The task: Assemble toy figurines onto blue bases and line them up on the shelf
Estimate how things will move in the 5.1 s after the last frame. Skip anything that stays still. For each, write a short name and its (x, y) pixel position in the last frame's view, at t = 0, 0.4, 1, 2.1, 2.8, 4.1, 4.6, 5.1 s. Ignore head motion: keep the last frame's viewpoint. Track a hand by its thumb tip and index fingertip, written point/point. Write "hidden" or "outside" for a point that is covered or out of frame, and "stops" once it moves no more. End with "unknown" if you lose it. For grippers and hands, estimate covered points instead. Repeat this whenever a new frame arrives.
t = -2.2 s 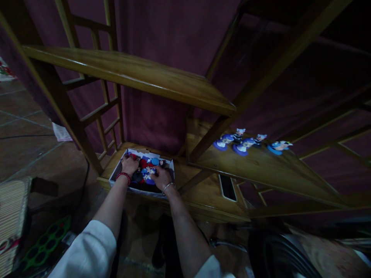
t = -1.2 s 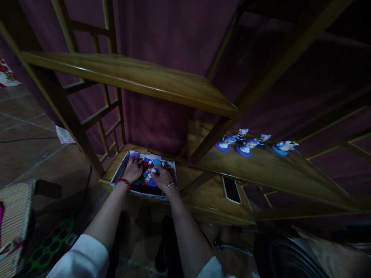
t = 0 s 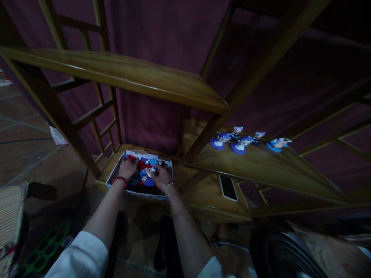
small purple and white figurine: (151, 171) (151, 171) (154, 164) (153, 163) (154, 175) (153, 263) outside outside
round blue-purple base: hidden (137, 158) (145, 161) (146, 168) (148, 183) (141, 264) outside outside
right hand: (151, 172)/(151, 168) (150, 171)/(149, 167) (154, 166)/(154, 161) (152, 165)/(152, 160) (154, 179)/(155, 170) outside/(146, 246) unknown

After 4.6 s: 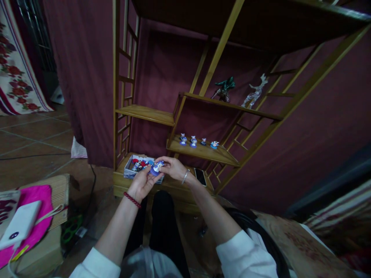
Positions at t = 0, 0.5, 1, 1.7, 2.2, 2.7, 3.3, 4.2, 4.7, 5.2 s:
small purple and white figurine: (158, 165) (157, 168) (158, 165) (159, 165) (159, 166) (159, 166) (160, 166) (162, 172) (162, 174) (166, 173)
round blue-purple base: (155, 171) (154, 174) (155, 170) (156, 170) (157, 170) (157, 171) (159, 170) (160, 176) (160, 178) (164, 178)
left hand: (151, 166)/(154, 164) (151, 168)/(155, 166) (152, 167)/(157, 164) (153, 168)/(157, 164) (154, 168)/(156, 165) (155, 169)/(156, 164) (157, 168)/(157, 165) (156, 170)/(160, 167) (158, 171)/(162, 169) (162, 171)/(165, 168)
right hand: (158, 169)/(154, 163) (158, 171)/(153, 166) (158, 169)/(155, 164) (159, 169)/(155, 165) (158, 168)/(154, 166) (159, 167)/(155, 166) (160, 168)/(156, 165) (161, 175)/(159, 170) (162, 176)/(159, 174) (165, 177)/(163, 172)

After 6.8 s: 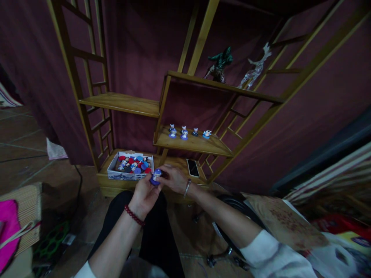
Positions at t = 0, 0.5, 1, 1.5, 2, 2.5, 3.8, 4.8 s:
small purple and white figurine: (157, 175) (163, 168) (175, 165) (187, 159) (197, 150) (204, 144) (202, 137) (200, 135)
round blue-purple base: (155, 181) (161, 174) (174, 171) (185, 163) (195, 155) (201, 148) (200, 141) (199, 139)
left hand: (153, 172)/(155, 171) (161, 167)/(165, 164) (171, 164)/(175, 162) (183, 160)/(185, 159) (191, 157)/(192, 152) (198, 152)/(200, 145) (201, 150)/(200, 142) (207, 151)/(199, 140)
right hand: (156, 179)/(155, 174) (160, 179)/(161, 166) (171, 174)/(173, 164) (184, 167)/(184, 158) (193, 158)/(193, 152) (199, 151)/(200, 146) (198, 142)/(199, 138) (198, 141)/(197, 136)

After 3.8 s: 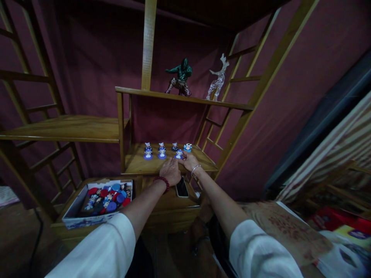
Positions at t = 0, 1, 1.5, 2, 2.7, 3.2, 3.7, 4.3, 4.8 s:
left hand: (179, 171)/(177, 160) (186, 170)/(177, 157) (187, 170)/(177, 157) (187, 170)/(177, 157) (187, 170)/(176, 157) (187, 170)/(178, 158) (187, 170)/(178, 158) (185, 170)/(176, 156) (181, 177)/(178, 164)

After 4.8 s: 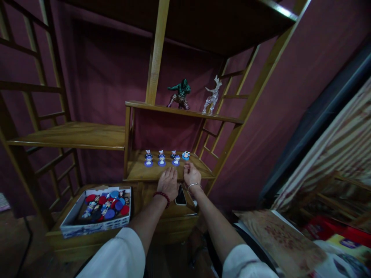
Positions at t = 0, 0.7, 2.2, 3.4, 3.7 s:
left hand: (180, 184)/(177, 171) (175, 202)/(175, 182) (96, 230)/(102, 220) (98, 231)/(103, 215) (101, 225)/(103, 219)
right hand: (187, 169)/(185, 164) (180, 185)/(176, 175) (103, 221)/(104, 222) (107, 212)/(105, 214) (107, 215)/(106, 219)

